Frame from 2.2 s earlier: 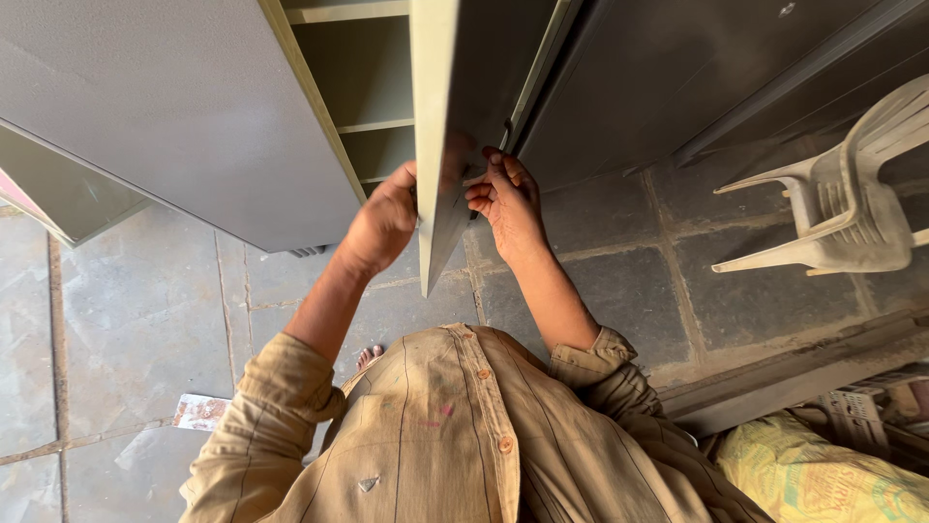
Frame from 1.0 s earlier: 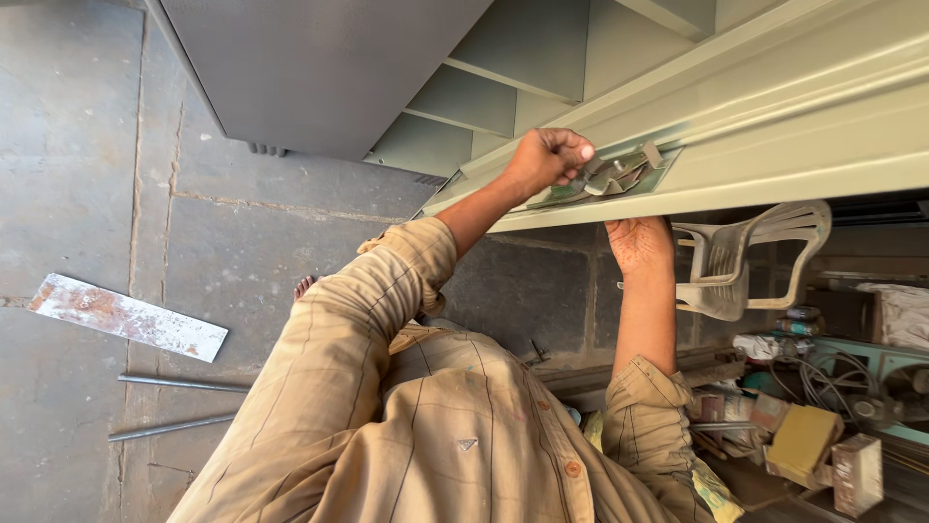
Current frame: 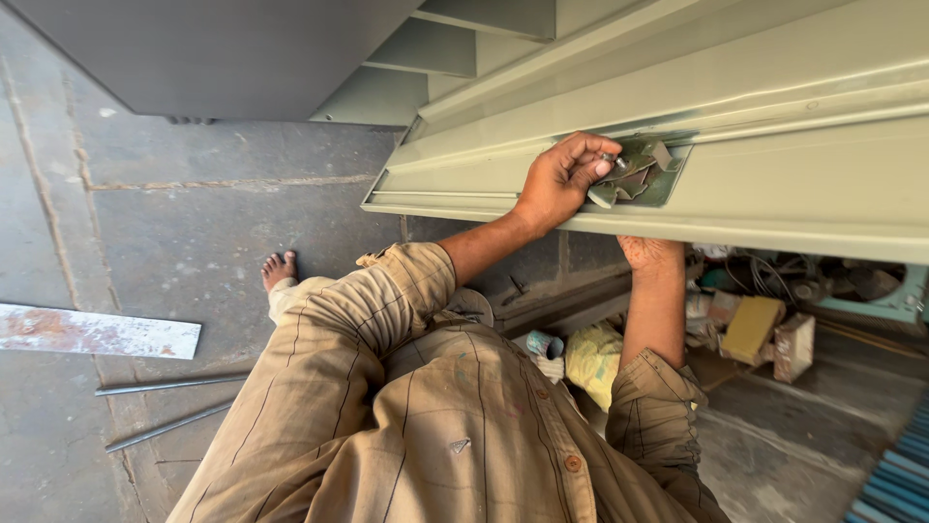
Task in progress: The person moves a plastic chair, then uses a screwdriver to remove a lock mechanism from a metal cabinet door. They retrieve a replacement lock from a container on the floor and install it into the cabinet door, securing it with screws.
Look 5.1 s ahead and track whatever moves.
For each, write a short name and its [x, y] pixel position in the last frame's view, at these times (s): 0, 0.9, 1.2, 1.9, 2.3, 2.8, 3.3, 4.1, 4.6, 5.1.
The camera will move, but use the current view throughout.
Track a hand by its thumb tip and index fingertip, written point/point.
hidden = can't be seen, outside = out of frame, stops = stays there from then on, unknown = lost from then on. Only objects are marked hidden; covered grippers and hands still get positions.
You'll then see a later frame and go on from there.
metal cabinet door: [668, 153] [658, 196] [656, 198] [651, 194] [645, 181] [642, 170] [652, 140] stops
left hand: [609, 167]/[618, 151] [635, 232]/[642, 216] [634, 229]/[642, 214] [633, 221]/[643, 205] [622, 208]/[630, 195] [600, 194]/[620, 186] [599, 181]/[602, 175] [604, 183]/[613, 171] [614, 181]/[621, 179] [615, 176]/[609, 174]
right hand: [667, 178]/[645, 164] [733, 235]/[701, 215] [731, 233]/[698, 215] [711, 218]/[678, 200] [692, 205]/[663, 189] [656, 191]/[640, 180] [640, 182]/[626, 170] stops

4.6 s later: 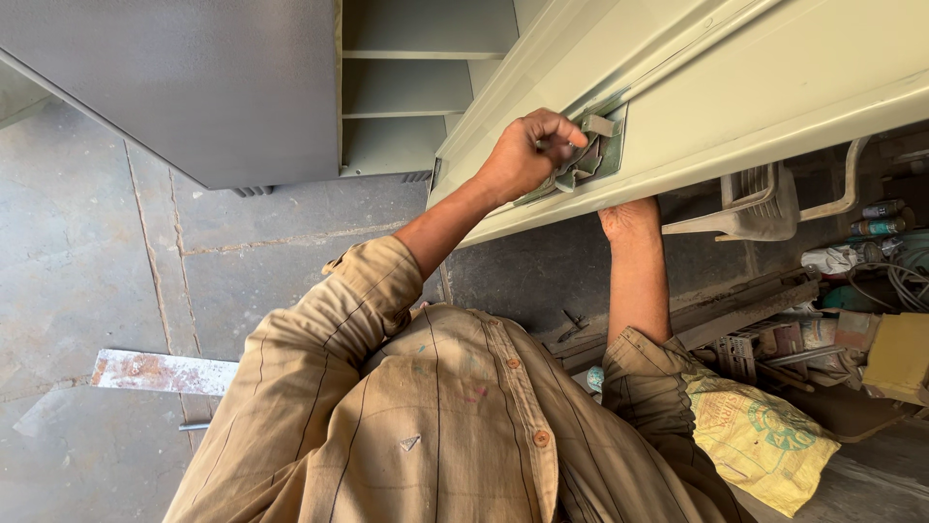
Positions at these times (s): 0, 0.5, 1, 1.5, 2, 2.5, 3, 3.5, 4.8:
metal cabinet door: [631, 102] [633, 102] [633, 104] [628, 102] [630, 105] [595, 90] [547, 84] [522, 95] hidden
left hand: [568, 144]/[575, 141] [574, 142]/[570, 142] [561, 155]/[580, 141] [578, 142]/[569, 150] [578, 145]/[568, 150] [553, 141]/[546, 146] [539, 133]/[536, 143] [513, 151]/[514, 137] [493, 281]/[486, 284]
right hand: [626, 153]/[617, 148] [623, 152]/[613, 148] [623, 154]/[616, 148] [624, 154]/[613, 147] [614, 157]/[613, 150] [583, 135]/[573, 122] [577, 100]/[564, 102] [595, 134]/[565, 124] [471, 440]/[453, 438]

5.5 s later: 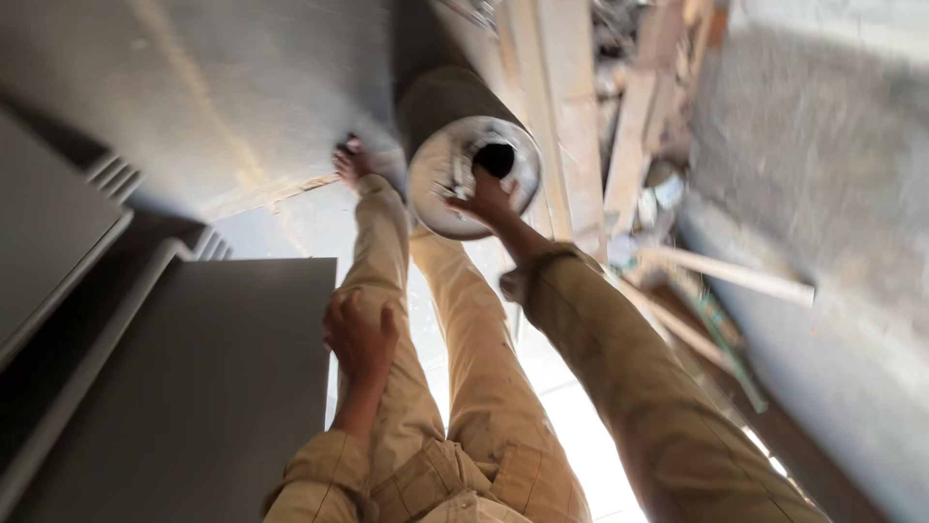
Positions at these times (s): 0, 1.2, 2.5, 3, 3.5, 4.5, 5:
gray metal canister with hole: [464, 160] [774, 169] [670, 145] [693, 49] outside outside outside
left hand: [389, 306]/[356, 293] [329, 337]/[314, 340] outside [151, 37]/[105, 44] [189, 63]/[148, 76] outside outside
right hand: [440, 204]/[471, 156] [754, 170]/[754, 186] [731, 124]/[696, 143] [762, 16]/[735, 27] outside outside unknown

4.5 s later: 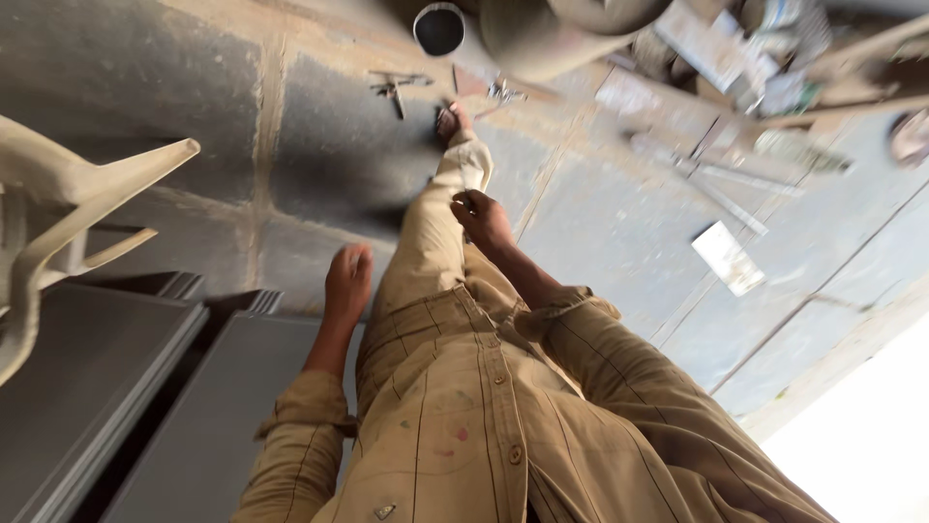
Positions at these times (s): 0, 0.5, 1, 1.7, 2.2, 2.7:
thin metal pin: hidden [370, 223] [103, 137] outside outside outside
left hand: [373, 243]/[371, 242] [383, 229]/[392, 241] [108, 129]/[144, 141] outside outside outside
right hand: [448, 199]/[451, 193] [358, 284]/[357, 257] [344, 216]/[362, 220] outside outside outside

